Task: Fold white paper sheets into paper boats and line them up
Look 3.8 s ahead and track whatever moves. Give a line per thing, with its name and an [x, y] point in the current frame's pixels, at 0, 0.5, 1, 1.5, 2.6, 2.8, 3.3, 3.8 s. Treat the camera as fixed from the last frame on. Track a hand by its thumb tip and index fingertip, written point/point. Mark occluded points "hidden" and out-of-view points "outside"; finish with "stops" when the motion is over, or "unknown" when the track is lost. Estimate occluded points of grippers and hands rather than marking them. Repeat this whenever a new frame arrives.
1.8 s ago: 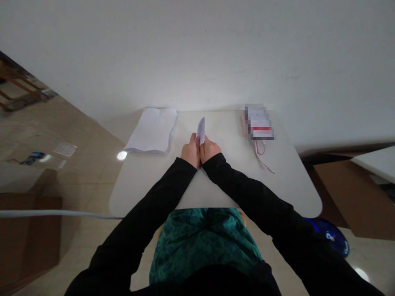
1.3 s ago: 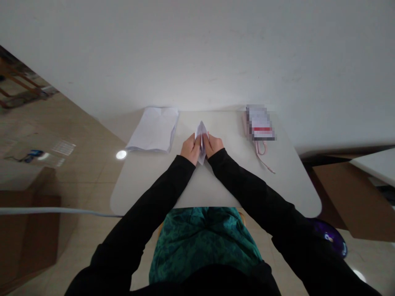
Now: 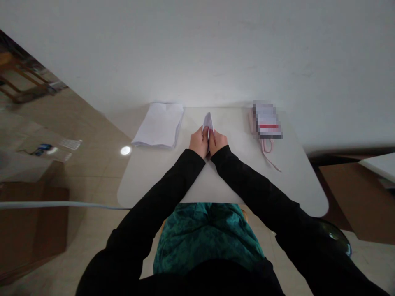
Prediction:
white paper boat: [208, 132] [210, 125] [213, 123] [211, 123] stops
left hand: [208, 125]/[212, 133] [208, 118]/[217, 125] [213, 122]/[220, 130] [208, 119]/[214, 126] [213, 125]/[215, 133] [213, 124]/[217, 132] [213, 130]/[216, 135] [214, 132]/[219, 121]
right hand: [209, 130]/[206, 138] [210, 126]/[211, 136] [211, 129]/[212, 137] [221, 116]/[217, 123] [217, 121]/[216, 126] [217, 121]/[215, 127] [212, 124]/[213, 132] [212, 124]/[214, 126]

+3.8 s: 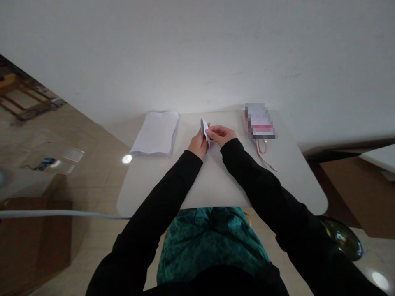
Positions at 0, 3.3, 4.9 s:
white paper boat: [205, 132] [208, 145] [202, 128]

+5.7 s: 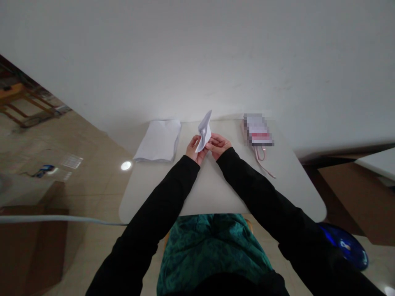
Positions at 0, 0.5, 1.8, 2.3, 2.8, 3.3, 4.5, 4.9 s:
white paper boat: [204, 133] [208, 134] [208, 150] [213, 145] [210, 137] [208, 136] [210, 140] [211, 146]
left hand: [202, 133]/[202, 137] [207, 135]/[204, 136] [207, 134]/[210, 140] [210, 136]/[212, 142] [206, 133]/[209, 136] [205, 133]/[205, 135] [209, 142]/[206, 139] [213, 150]/[211, 146]
right hand: [206, 146]/[209, 136] [212, 138]/[211, 138] [210, 141]/[210, 137] [216, 136]/[217, 134] [213, 138]/[217, 135] [208, 143]/[217, 142] [222, 138]/[223, 135] [213, 148]/[214, 146]

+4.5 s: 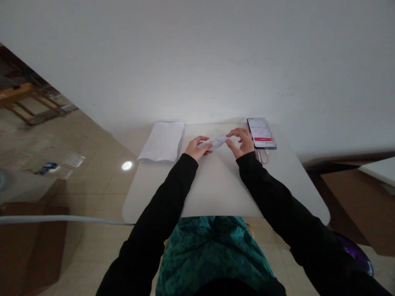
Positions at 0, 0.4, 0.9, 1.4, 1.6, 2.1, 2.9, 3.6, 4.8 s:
white paper boat: [214, 143] [215, 149] [214, 148] [212, 147] [211, 147] [205, 130] [201, 126] [203, 123] [203, 123]
creased white paper sheet: [162, 141] [162, 141] [162, 141] [162, 141] [162, 141] [162, 141] [162, 141] [162, 142] [179, 92]
left hand: [213, 144]/[210, 141] [216, 152]/[214, 148] [214, 151]/[213, 147] [207, 143]/[203, 143] [205, 142]/[204, 144] [171, 127]/[174, 125] [167, 129]/[167, 125] [179, 139]/[169, 134] [151, 98]/[155, 103]
right hand: [226, 141]/[227, 138] [216, 151]/[218, 149] [214, 148]/[216, 148] [225, 155]/[226, 149] [222, 149]/[222, 150] [214, 131]/[214, 133] [213, 128]/[210, 124] [215, 141]/[210, 140] [209, 135]/[211, 122]

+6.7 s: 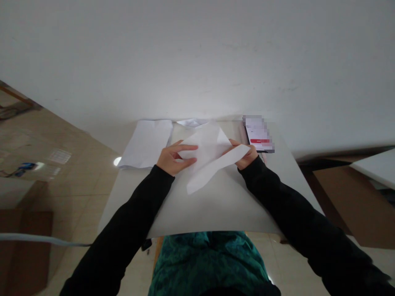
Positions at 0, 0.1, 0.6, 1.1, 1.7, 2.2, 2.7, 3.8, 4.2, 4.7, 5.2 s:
creased white paper sheet: [211, 154] [209, 153] [213, 172] [214, 181] [212, 185] [215, 186] [216, 184] [216, 185] [221, 158] [221, 158] [213, 179]
left hand: [197, 159]/[196, 149] [197, 157]/[200, 152] [205, 166]/[204, 163] [212, 164]/[208, 164] [213, 167]/[205, 169] [213, 168]/[199, 165] [212, 166]/[199, 165] [213, 166]/[201, 166] [209, 162]/[199, 157] [204, 156]/[195, 161] [215, 170]/[210, 159]
right hand: [221, 155]/[220, 158] [221, 154]/[221, 156] [218, 164]/[229, 169] [216, 157]/[220, 162] [215, 161]/[223, 167] [216, 161]/[226, 168] [217, 161]/[226, 166] [215, 161]/[218, 163] [238, 139]/[235, 141] [239, 139]/[237, 140] [219, 153]/[219, 156]

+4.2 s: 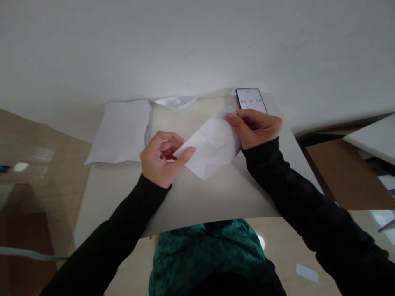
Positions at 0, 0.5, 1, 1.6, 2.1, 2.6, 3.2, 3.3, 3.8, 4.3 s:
creased white paper sheet: [210, 145] [209, 144] [202, 170] [192, 149] [192, 148] [199, 159] [193, 160] stops
left hand: [195, 151]/[182, 146] [188, 144]/[177, 151] [203, 160]/[197, 147] [188, 143]/[184, 150] [194, 146]/[190, 148] [201, 154]/[197, 158] [197, 155]/[195, 156] [196, 154]/[195, 156] [197, 157]/[195, 159] [193, 152]/[188, 162]
right hand: [229, 118]/[226, 122] [231, 118]/[228, 119] [207, 138]/[207, 141] [194, 153]/[197, 146] [205, 139]/[210, 152] unknown

